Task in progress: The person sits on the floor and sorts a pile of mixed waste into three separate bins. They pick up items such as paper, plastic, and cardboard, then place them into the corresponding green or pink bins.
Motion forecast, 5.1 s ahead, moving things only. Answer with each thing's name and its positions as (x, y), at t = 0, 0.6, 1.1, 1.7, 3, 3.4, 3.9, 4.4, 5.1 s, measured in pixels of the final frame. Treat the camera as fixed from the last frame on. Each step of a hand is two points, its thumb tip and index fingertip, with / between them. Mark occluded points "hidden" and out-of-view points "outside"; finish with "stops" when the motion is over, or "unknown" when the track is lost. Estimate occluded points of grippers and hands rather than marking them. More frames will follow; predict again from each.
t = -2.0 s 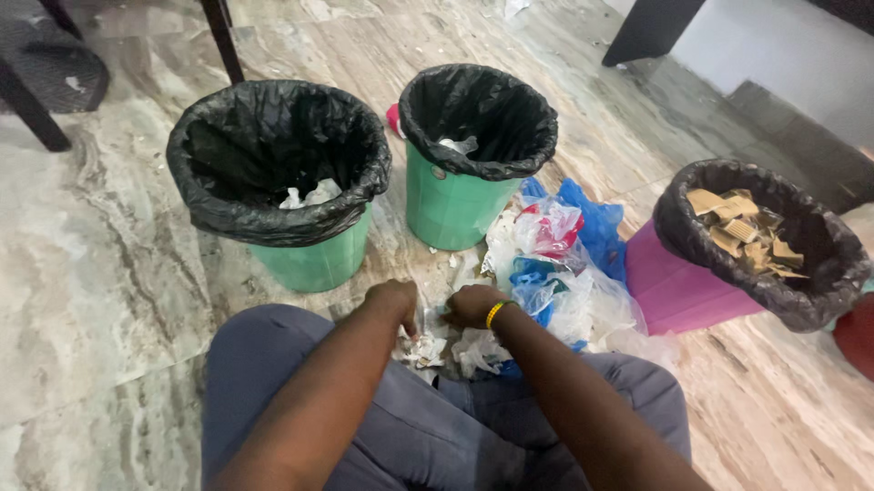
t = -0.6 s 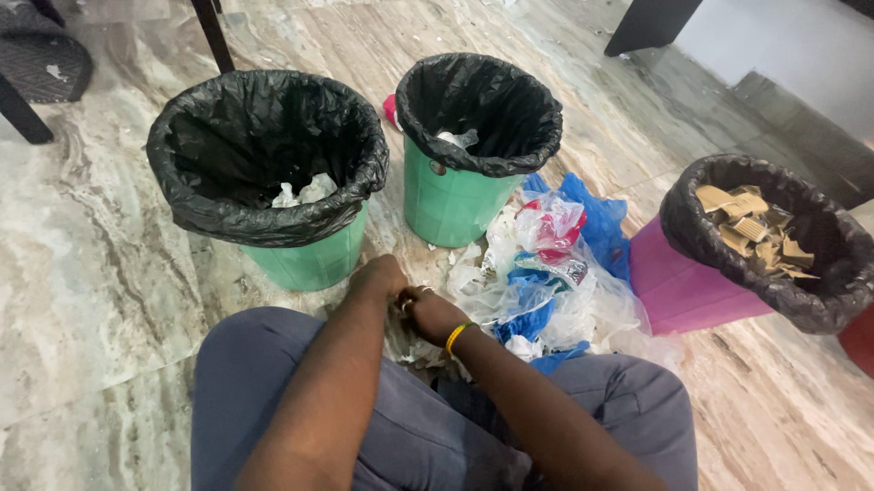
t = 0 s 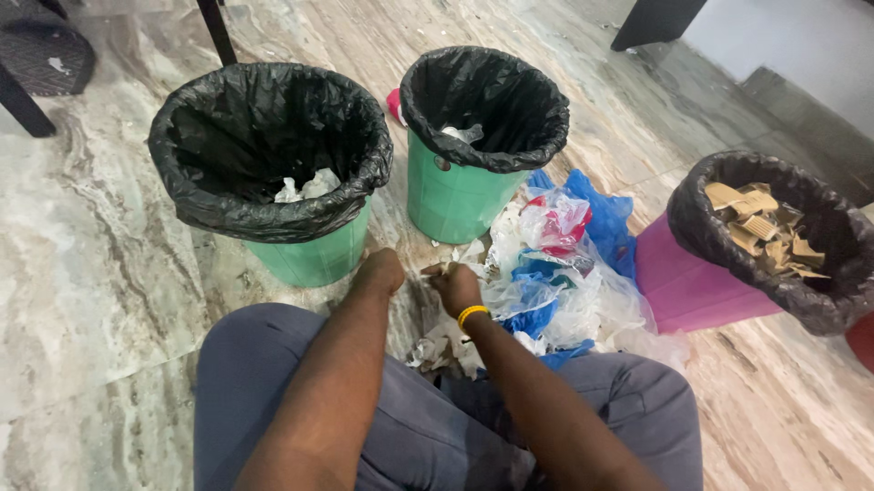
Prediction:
small white paper scrap: hidden hidden hidden hidden (439, 246) (430, 240) (433, 236) (410, 166) (295, 167)
left hand: (392, 282)/(388, 276) (400, 268)/(396, 265) (407, 269)/(399, 262) (407, 269)/(401, 263) (437, 247)/(436, 241) (425, 237)/(424, 233) (427, 229)/(426, 230) (400, 143)/(387, 115) (168, 124)/(73, 105)
right hand: (432, 279)/(427, 274) (429, 261)/(424, 256) (459, 254)/(454, 249) (445, 267)/(442, 265) (450, 241)/(450, 234) (449, 238)/(434, 238) (435, 235)/(438, 221) (410, 176)/(410, 150) (307, 176)/(301, 167)

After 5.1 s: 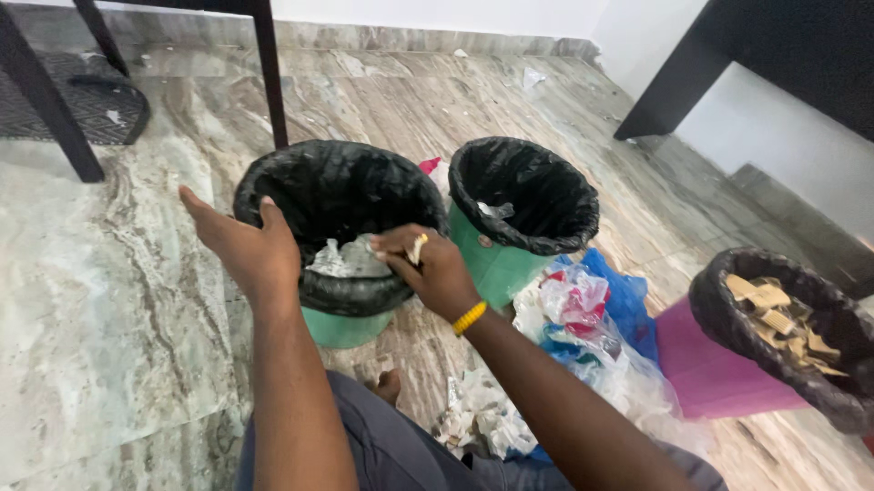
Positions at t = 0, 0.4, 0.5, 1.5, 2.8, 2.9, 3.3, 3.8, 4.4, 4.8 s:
wide green bin with black liner: (341, 243) (370, 247) (379, 252) (345, 254) (332, 247) stops
small white paper scrap: (374, 250) (394, 239) hidden hidden hidden hidden hidden hidden hidden hidden
small clear plastic scrap: hidden hidden hidden hidden (473, 341) (474, 334) (492, 320) (545, 262) (521, 216) hidden
left hand: (263, 205)/(187, 186) (287, 218)/(284, 174) (290, 220)/(287, 174) (253, 224)/(236, 205) (470, 358)/(463, 344) (475, 347)/(471, 327) (488, 314)/(485, 313) (531, 265)/(541, 254) (500, 223)/(512, 197) (497, 301)/(487, 310)
right hand: (383, 258)/(380, 250) (403, 250)/(400, 240) (384, 247)/(375, 232) (436, 232)/(437, 212) (477, 347)/(482, 339) (482, 341)/(484, 338) (502, 328)/(498, 314) (547, 275)/(554, 266) (527, 211)/(520, 201) (511, 319)/(504, 311)

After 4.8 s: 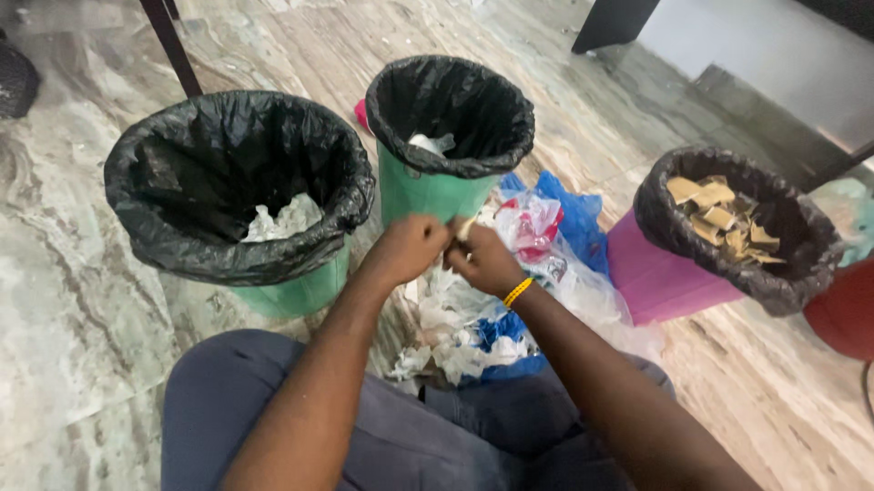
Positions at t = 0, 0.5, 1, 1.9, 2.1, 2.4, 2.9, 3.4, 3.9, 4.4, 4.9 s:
wide green bin with black liner: (246, 203) (246, 203) (246, 203) (246, 203) (246, 203) (240, 201) (263, 231) (236, 204) (256, 213) (246, 208) (224, 202)
twisted white paper scrap: hidden hidden (436, 286) (405, 132) (300, 109) (193, 114) hidden hidden hidden hidden hidden
left hand: (440, 237)/(432, 248) (418, 321)/(418, 315) (432, 281)/(427, 268) (394, 139)/(401, 132) (275, 102)/(273, 78) (128, 172)/(82, 150) (101, 176)/(103, 121) (94, 177)/(64, 138) (120, 183)/(119, 171) (127, 175)/(79, 168) (395, 150)/(406, 153)
right hand: (452, 254)/(444, 248) (446, 313)/(442, 305) (438, 295)/(437, 281) (403, 155)/(408, 141) (308, 114)/(299, 92) (200, 135)/(195, 126) (240, 213)/(236, 193) (321, 172)/(325, 139) (335, 165)/(335, 153) (335, 146)/(338, 126) (406, 252)/(395, 235)

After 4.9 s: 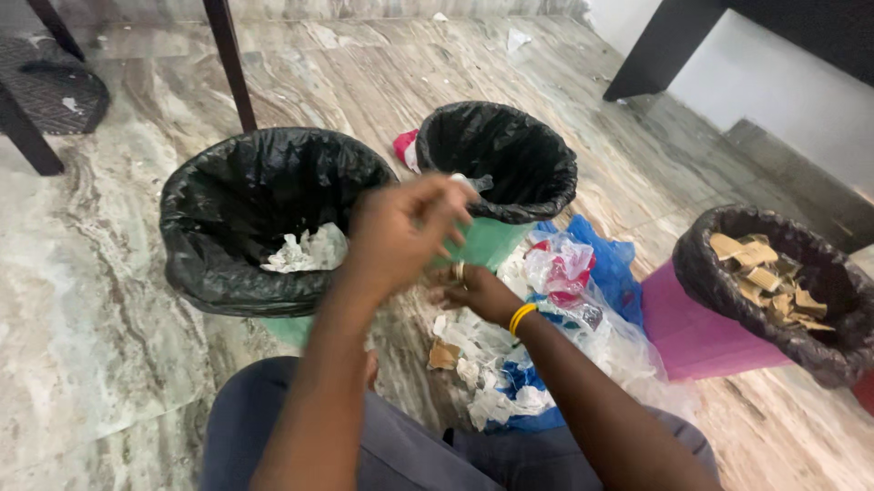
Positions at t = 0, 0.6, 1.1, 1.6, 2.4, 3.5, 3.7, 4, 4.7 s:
pink bin with black liner: (755, 297) (755, 297) (755, 297) (755, 297) (755, 297) (754, 302) (761, 304) (763, 302) (785, 299)
small brown cardboard piece: (444, 355) (460, 318) (476, 284) (563, 278) hidden hidden hidden hidden hidden
left hand: (451, 200)/(460, 204) (437, 342)/(421, 313) (469, 294)/(468, 286) (547, 271)/(553, 269) (771, 293)/(771, 280) (762, 323)/(755, 298) (745, 324)/(748, 289) (753, 329)/(750, 292) (780, 301)/(775, 285)
right hand: (443, 290)/(433, 273) (470, 335)/(468, 333) (479, 291)/(479, 279) (577, 280)/(569, 274) (789, 297)/(788, 294) (766, 322)/(758, 307) (766, 326)/(747, 300) (793, 336)/(778, 300) (787, 328)/(763, 282)

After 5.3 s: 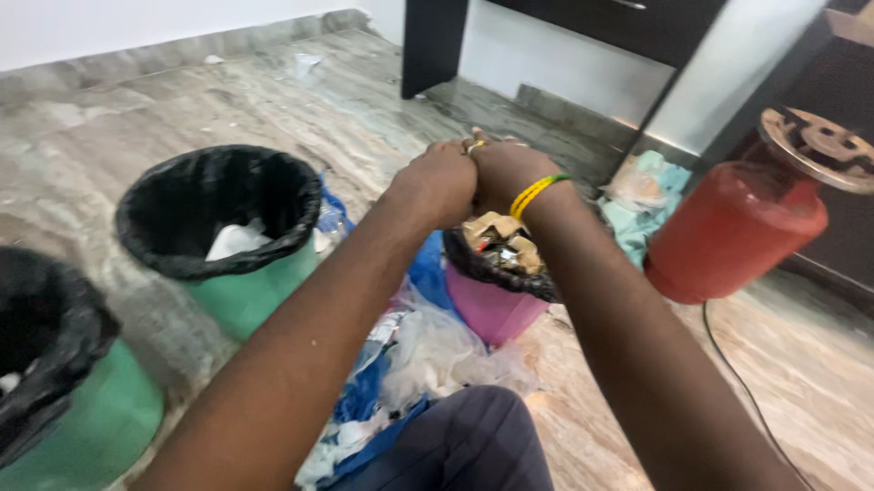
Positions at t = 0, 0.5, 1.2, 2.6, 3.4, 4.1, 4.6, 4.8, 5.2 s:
narrow green bin with black liner: (225, 239) (225, 239) (225, 239) (225, 239) (225, 239) (225, 239) (225, 239) (225, 239) (246, 235)
crumpled translucent plastic piece: hidden (255, 402) (267, 380) (250, 369) (283, 346) (265, 324) (237, 328) (202, 303) (198, 340)
left hand: (472, 213)/(466, 171) (293, 321)/(288, 302) (244, 384)/(254, 360) (254, 335)/(264, 318) (276, 345)/(282, 332) (261, 335)/(265, 324) (235, 315)/(230, 307) (199, 288)/(201, 280) (151, 281)/(145, 280)
right hand: (474, 220)/(459, 161) (297, 322)/(297, 293) (283, 361)/(272, 346) (266, 340)/(246, 320) (301, 341)/(299, 333) (274, 343)/(281, 336) (254, 349)/(235, 328) (234, 315)/(211, 280) (233, 350)/(205, 334)

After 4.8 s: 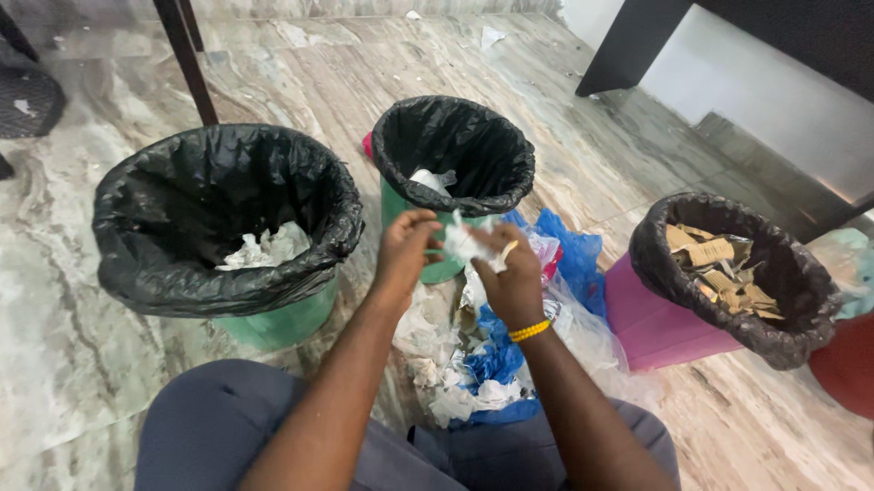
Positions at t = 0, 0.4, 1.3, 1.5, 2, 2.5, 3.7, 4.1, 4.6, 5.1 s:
narrow green bin with black liner: (449, 179) (452, 190) (471, 218) (473, 216) (499, 242) (501, 233) (433, 187) stops
crumpled translucent plastic piece: (466, 243) (441, 273) (445, 227) (451, 244) hidden hidden hidden hidden hidden hidden
thin whitish plastic wrapper: (423, 327) (423, 327) (423, 327) (423, 327) (423, 327) (423, 327) (423, 327) (423, 327) (454, 283) (483, 290)
left hand: (432, 227)/(430, 220) (404, 209)/(389, 206) (396, 231)/(390, 220) (400, 229)/(393, 221) (419, 236)/(415, 229) (423, 225)/(418, 219) (398, 218)/(398, 212) (417, 310)/(412, 290) (441, 286)/(443, 281) (461, 290)/(465, 283)
right hand: (471, 262)/(471, 224) (456, 292)/(445, 270) (439, 239)/(442, 211) (461, 203)/(461, 193) (449, 262)/(452, 244) (468, 234)/(467, 227) (458, 221)/(444, 198) (441, 330)/(431, 308) (460, 303)/(465, 287) (482, 295)/(483, 279)

